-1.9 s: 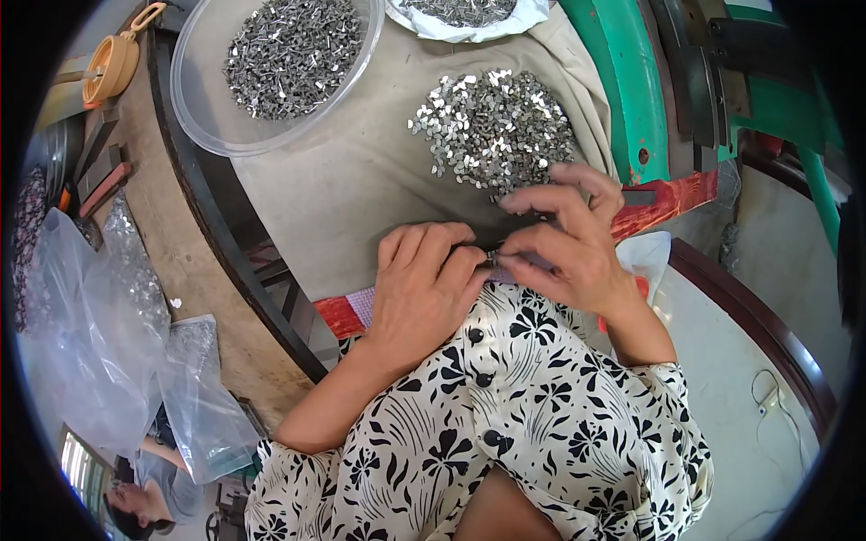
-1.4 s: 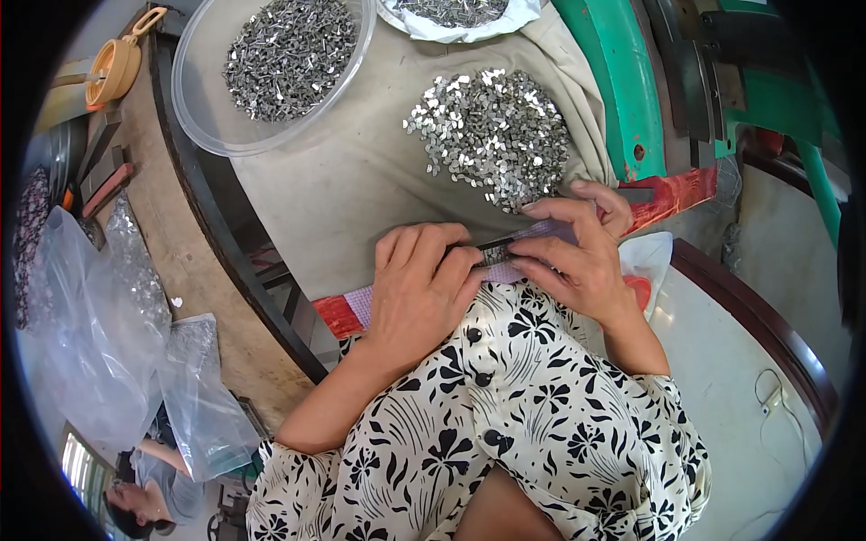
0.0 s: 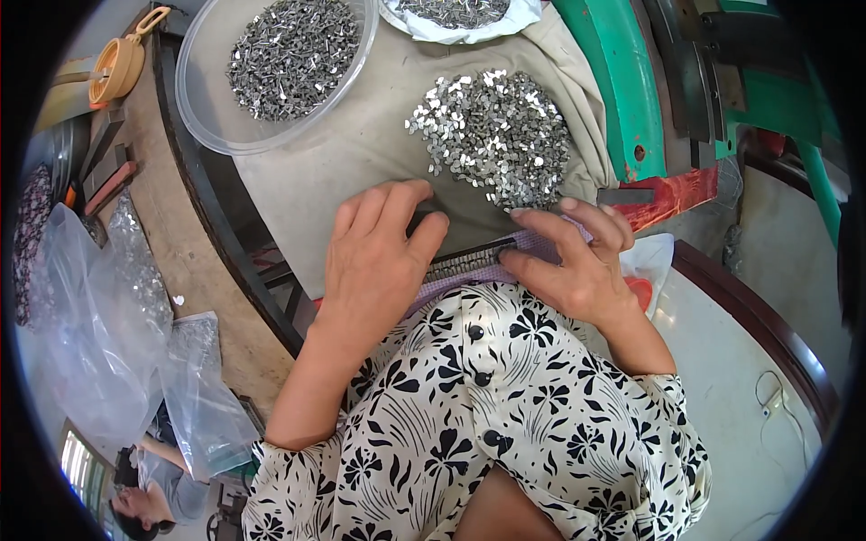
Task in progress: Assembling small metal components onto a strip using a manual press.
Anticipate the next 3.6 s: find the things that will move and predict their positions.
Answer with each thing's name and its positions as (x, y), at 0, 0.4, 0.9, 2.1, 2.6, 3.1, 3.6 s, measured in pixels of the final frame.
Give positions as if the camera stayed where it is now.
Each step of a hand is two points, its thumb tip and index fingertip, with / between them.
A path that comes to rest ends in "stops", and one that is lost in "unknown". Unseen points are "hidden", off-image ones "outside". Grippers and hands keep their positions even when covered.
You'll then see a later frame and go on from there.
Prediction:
dark slotted metal strip: (464, 261) (491, 253) (487, 255) (466, 263) (467, 263) (455, 241) (452, 241)
left hand: (424, 237)/(433, 224) (470, 269)/(471, 255) (477, 277)/(473, 253) (427, 300)/(450, 277) (415, 294)/(411, 268) (405, 273)/(403, 250) (402, 266)/(398, 236)
right hand: (519, 270)/(515, 264) (535, 262)/(535, 250) (529, 267)/(530, 258) (513, 275)/(507, 267) (524, 269)/(527, 242) (514, 248)/(516, 231) (509, 249)/(516, 229)

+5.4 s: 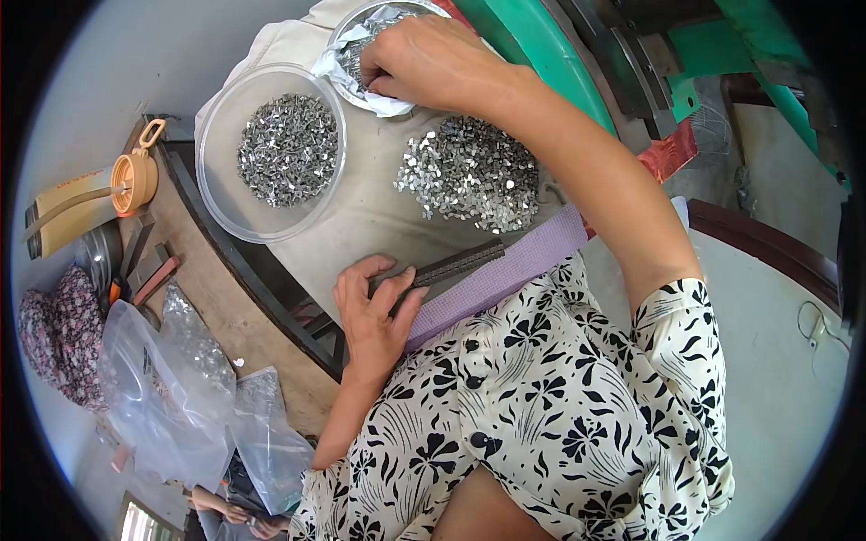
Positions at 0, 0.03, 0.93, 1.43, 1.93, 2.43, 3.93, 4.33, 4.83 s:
pinch of thin metal pins: hidden hidden hidden (381, 57) (403, 23) (398, 30) (415, 12) (415, 33) (444, 167)
left hand: (417, 294)/(407, 272) (417, 294)/(407, 272) (418, 296)/(409, 274) (415, 291)/(406, 270) (400, 68)/(377, 32) (387, 36)/(379, 32) (403, 37)/(401, 30) (401, 69)/(392, 58) (432, 262)/(427, 242)
right hand: (382, 81)/(377, 74) (381, 82)/(376, 75) (383, 82)/(383, 75) (387, 62)/(387, 50) (398, 31)/(391, 34) (400, 23)/(392, 36) (423, 14)/(427, 29) (427, 31)/(434, 43) (448, 163)/(449, 153)

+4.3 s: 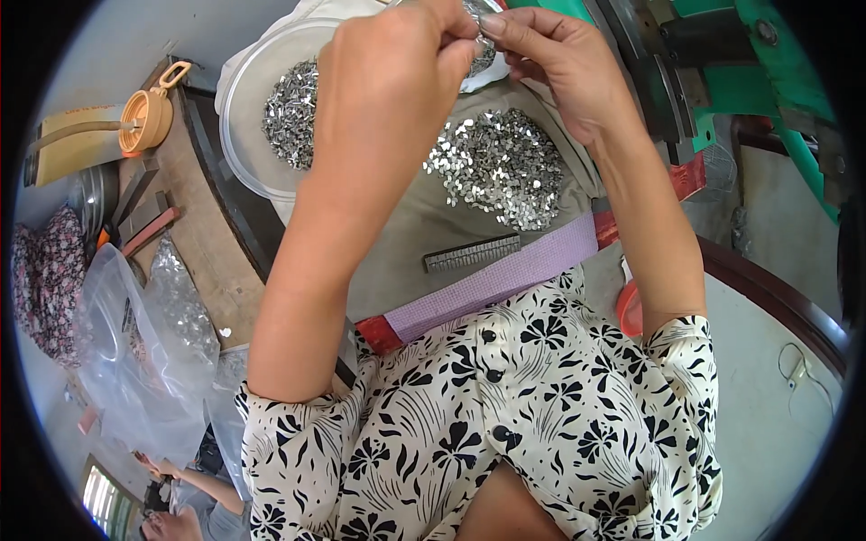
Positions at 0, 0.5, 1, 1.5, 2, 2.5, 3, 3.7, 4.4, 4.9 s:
dark slotted metal strip: (471, 253) (471, 253) (461, 263) (447, 268) (443, 269) (440, 272) (446, 270) (442, 275) (439, 274) (448, 266)
pinch of thin metal pins: (479, 20) (481, 155) (462, 220) (440, 239) (430, 257) (423, 260) (429, 261) (422, 264) (425, 262) (444, 256)
left hand: (462, 50)/(454, 39) (454, 249)/(454, 227) (429, 288)/(425, 261) (424, 290)/(413, 268) (428, 285)/(416, 262) (428, 284)/(418, 267) stops
right hand: (490, 21)/(491, 35) (486, 152)/(487, 142) (476, 228)/(473, 217) (449, 244)/(449, 234) (437, 261)/(443, 251) (434, 264)/(437, 255) (440, 265)/(439, 250) (435, 264)/(439, 252) (439, 265)/(442, 249) (456, 262)/(455, 247)

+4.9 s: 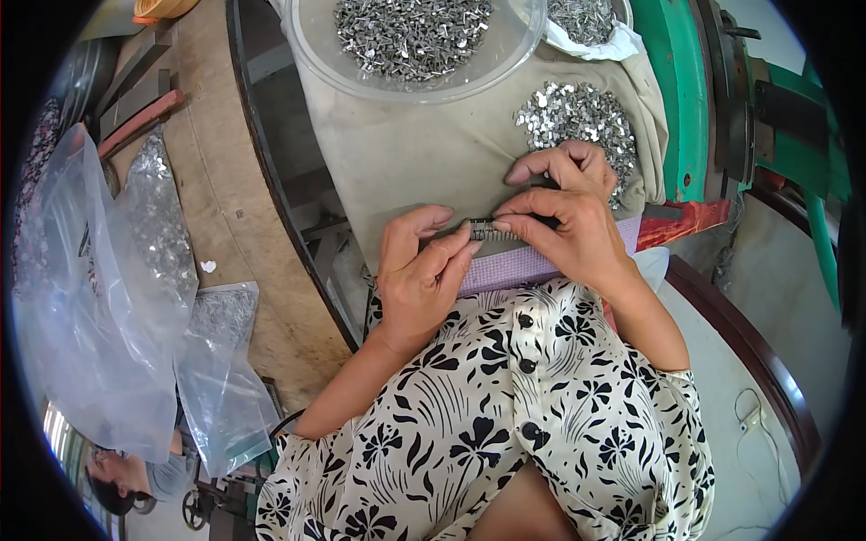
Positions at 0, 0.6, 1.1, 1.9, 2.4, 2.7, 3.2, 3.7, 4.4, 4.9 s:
dark slotted metal strip: (492, 231) (498, 229) (500, 229) (503, 229) (506, 230) stops
pinch of thin metal pins: (492, 220) (506, 219) (511, 219) (521, 219) (530, 218) (530, 217) (537, 217) (536, 216) (539, 217) (556, 218)
right hand: (505, 230)/(508, 213) (519, 230)/(519, 208) (523, 230)/(526, 210) (533, 228)/(543, 209) (544, 227)/(546, 209) (542, 229)/(545, 211) (549, 228)/(554, 212) (543, 225)/(554, 214) (548, 228)/(553, 213) (566, 229)/(568, 214)

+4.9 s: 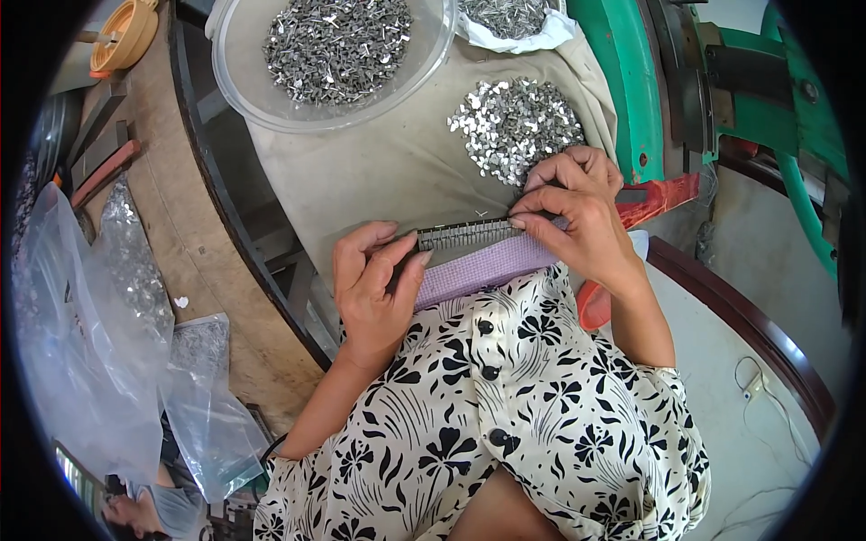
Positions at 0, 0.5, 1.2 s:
right hand: (522, 227)/(522, 212) (525, 225)/(525, 213) (537, 216)/(541, 206)

